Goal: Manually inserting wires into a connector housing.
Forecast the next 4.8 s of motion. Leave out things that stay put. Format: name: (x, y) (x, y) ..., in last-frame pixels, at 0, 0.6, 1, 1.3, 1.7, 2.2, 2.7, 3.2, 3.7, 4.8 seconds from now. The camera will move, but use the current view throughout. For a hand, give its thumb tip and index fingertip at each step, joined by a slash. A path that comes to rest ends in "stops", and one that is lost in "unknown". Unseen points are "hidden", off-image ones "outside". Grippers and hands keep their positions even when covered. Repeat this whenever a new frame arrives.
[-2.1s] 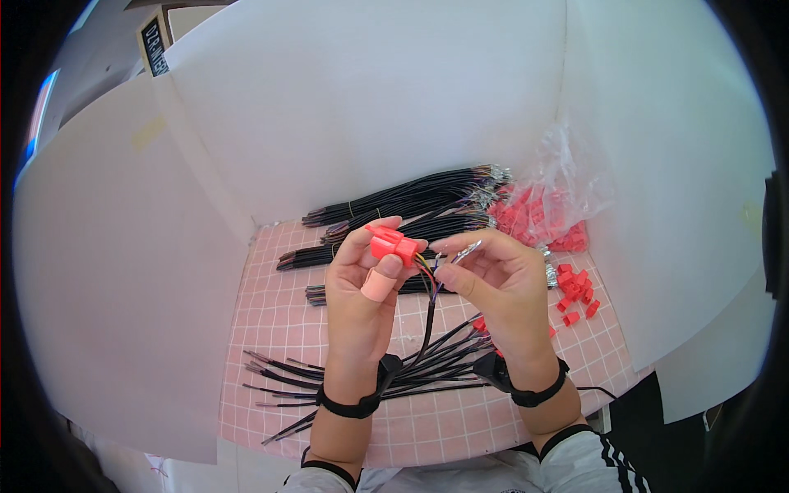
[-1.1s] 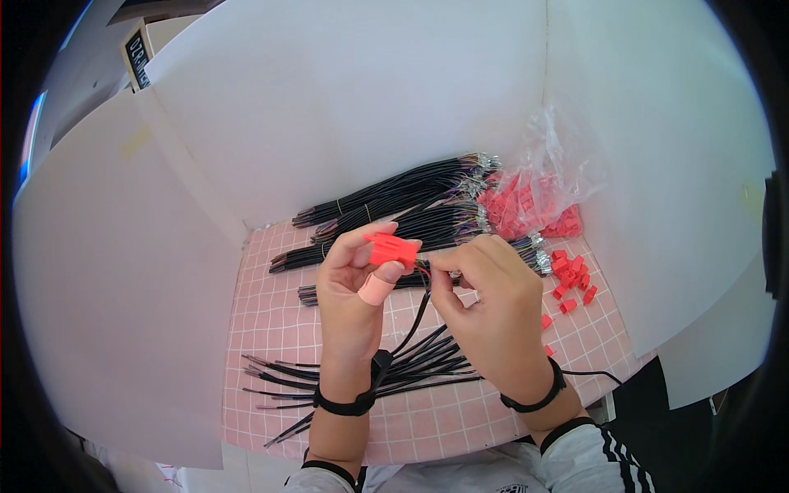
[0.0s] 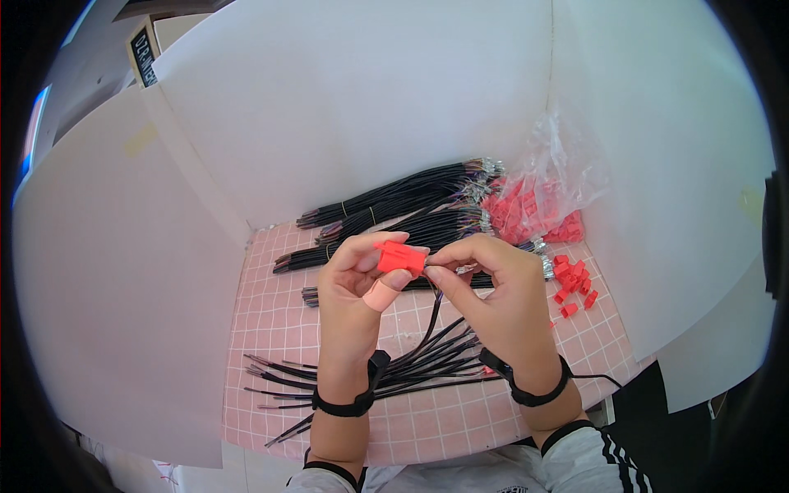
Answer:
red connector housing: (402, 258) (404, 255) (370, 240) (369, 240) (379, 248) (379, 272) (363, 269) (364, 268) (384, 257) (406, 262)
left hand: (410, 273)/(397, 235) (412, 269)/(400, 232) (370, 248)/(366, 217) (369, 249)/(367, 216) (379, 254)/(371, 220) (412, 269)/(396, 250) (398, 259)/(389, 253) (389, 271)/(390, 248) (400, 266)/(394, 234) (417, 271)/(414, 236)
right hand: (437, 272)/(441, 260) (446, 268)/(442, 259) (442, 251)/(434, 238) (449, 243)/(439, 228) (443, 250)/(449, 237) (423, 259)/(428, 251) (419, 261)/(420, 252) (440, 250)/(433, 232) (438, 285)/(432, 269) (445, 264)/(448, 259)

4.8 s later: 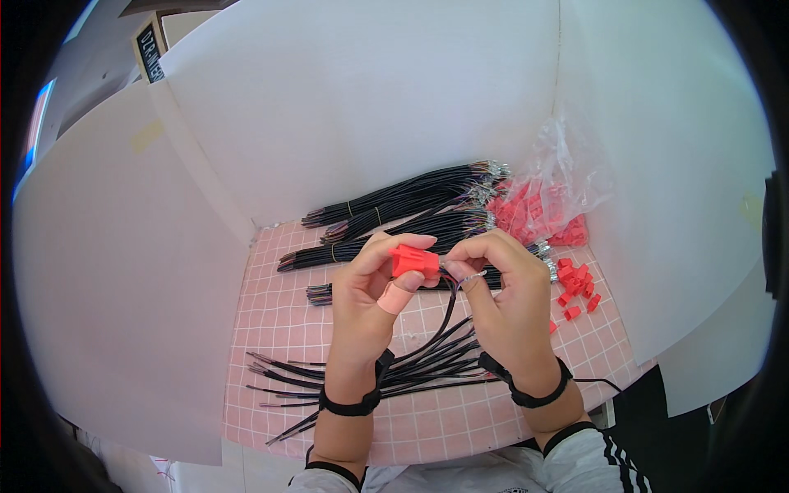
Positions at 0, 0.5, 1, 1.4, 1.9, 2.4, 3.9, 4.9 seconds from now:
black multi-wire cable: (448, 316) (445, 318) (450, 321) (450, 323) (447, 317) (443, 317) (442, 324) (445, 336)
left hand: (427, 272)/(423, 237) (408, 266)/(411, 239) (410, 261)/(419, 233) (413, 258)/(423, 237) (406, 257)/(411, 232) (406, 260)/(410, 231) (408, 269)/(414, 235) (408, 278)/(421, 235)
right hand: (454, 265)/(457, 261) (459, 275)/(461, 266) (454, 275)/(460, 268) (458, 273)/(456, 265) (448, 272)/(451, 266) (442, 268)/(441, 261) (455, 279)/(452, 267) (457, 299)/(462, 288)

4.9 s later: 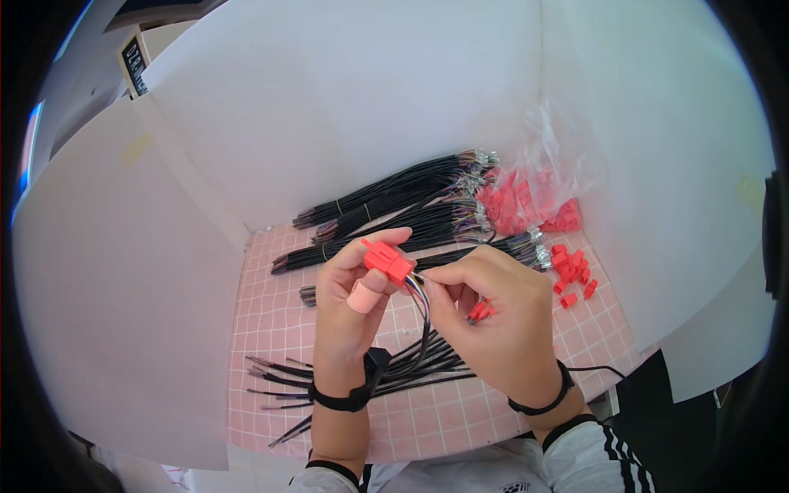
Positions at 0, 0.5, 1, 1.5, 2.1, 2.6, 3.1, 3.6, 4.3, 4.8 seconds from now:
red connector housing: (387, 261) (393, 262) (395, 263) (387, 263) (381, 262) (387, 261) (371, 260) (381, 261) (445, 230) (480, 288)
black multi-wire cable: (425, 333) (433, 335) (434, 340) (432, 332) (429, 334) (435, 325) (420, 327) (424, 321) (418, 306) (442, 305)
left hand: (383, 275)/(398, 231) (383, 270)/(389, 227) (387, 277)/(396, 227) (382, 279)/(384, 228) (373, 277)/(378, 231) (390, 274)/(389, 232) (376, 269)/(373, 222) (390, 271)/(389, 235) (419, 301)/(407, 218) (422, 314)/(426, 306)
right hand: (436, 294)/(440, 283) (442, 285)/(437, 275) (439, 284)/(434, 274) (433, 279)/(431, 266) (428, 278)/(427, 269) (430, 269)/(422, 261) (417, 272)/(412, 264) (418, 271)/(416, 267) (428, 267)/(423, 206) (488, 284)/(491, 268)

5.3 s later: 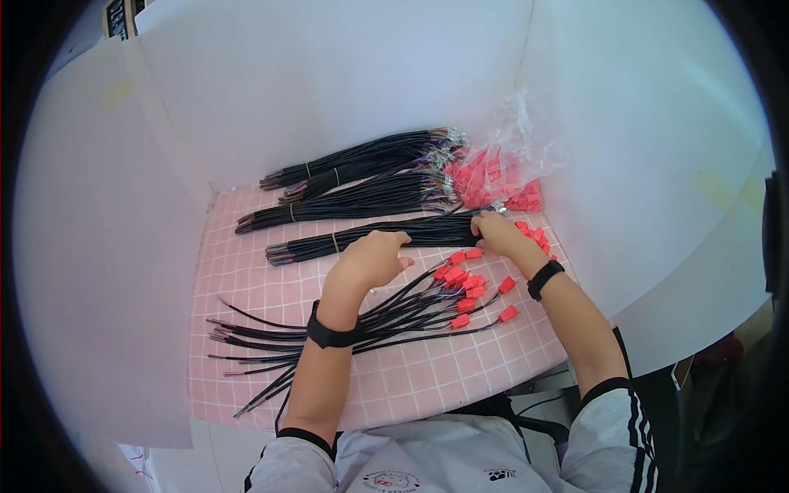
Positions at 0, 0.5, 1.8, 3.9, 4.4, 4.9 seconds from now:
black multi-wire cable: hidden (476, 214) (454, 231) (378, 202) stops
left hand: (411, 264)/(405, 242) (407, 261)/(401, 236) (429, 252)/(434, 226) (379, 209)/(384, 227) (375, 204)/(379, 194) (374, 187)/(379, 184)
right hand: (479, 242)/(478, 236) (489, 218)/(489, 212) (450, 237)/(446, 227) (710, 331)/(706, 325) (448, 174)/(441, 149) (452, 163)/(448, 138)

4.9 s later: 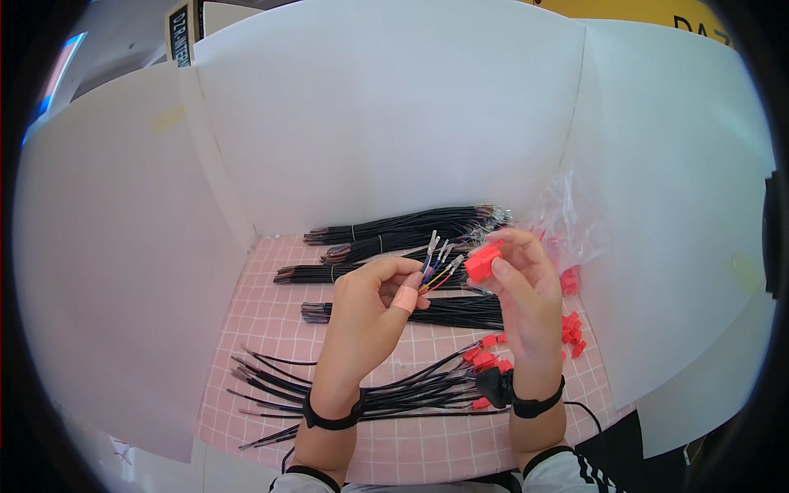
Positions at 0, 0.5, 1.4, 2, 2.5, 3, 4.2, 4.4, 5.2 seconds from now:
black multi-wire cable: (420, 287) (430, 307) (446, 308) (401, 273) (391, 274) (431, 300) (449, 310) (448, 313) (447, 318)
red connector housing: (483, 261) (481, 260) (482, 353) (482, 353) (421, 384) (453, 265) (482, 245) stops
left hand: (420, 277)/(425, 273) (423, 307)/(435, 290) (443, 297)/(444, 295) (398, 263)/(399, 265) (389, 262)/(395, 261) (429, 291)/(428, 285) (447, 300)/(447, 298) (449, 302)/(446, 302) (449, 307)/(445, 307)
right hand: (497, 263)/(496, 236) (496, 256)/(493, 229) (474, 273)/(467, 266) (438, 373)/(440, 357) (431, 391)/(423, 376) (460, 267)/(449, 256) (493, 247)/(483, 224) (483, 258)/(482, 230) (501, 247)/(488, 224)

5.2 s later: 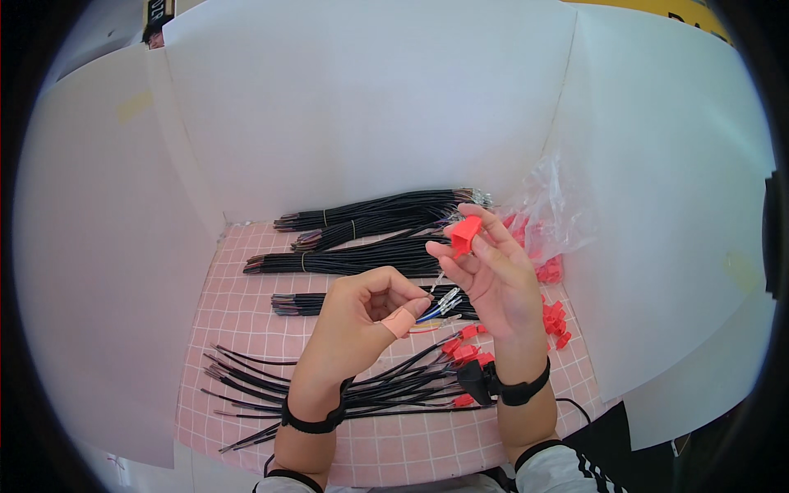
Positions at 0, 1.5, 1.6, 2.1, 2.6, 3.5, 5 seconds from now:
red connector housing: (464, 234) (444, 242) (444, 242) (440, 242) (444, 244) hidden (429, 258)
left hand: (424, 303)/(419, 304) (416, 294)/(414, 291) (417, 295)/(415, 291) (417, 289)/(415, 291) (418, 294)/(417, 295) (413, 290)/(412, 291) (409, 290)/(407, 294)
right hand: (481, 235)/(466, 209) (460, 244)/(446, 230) stops

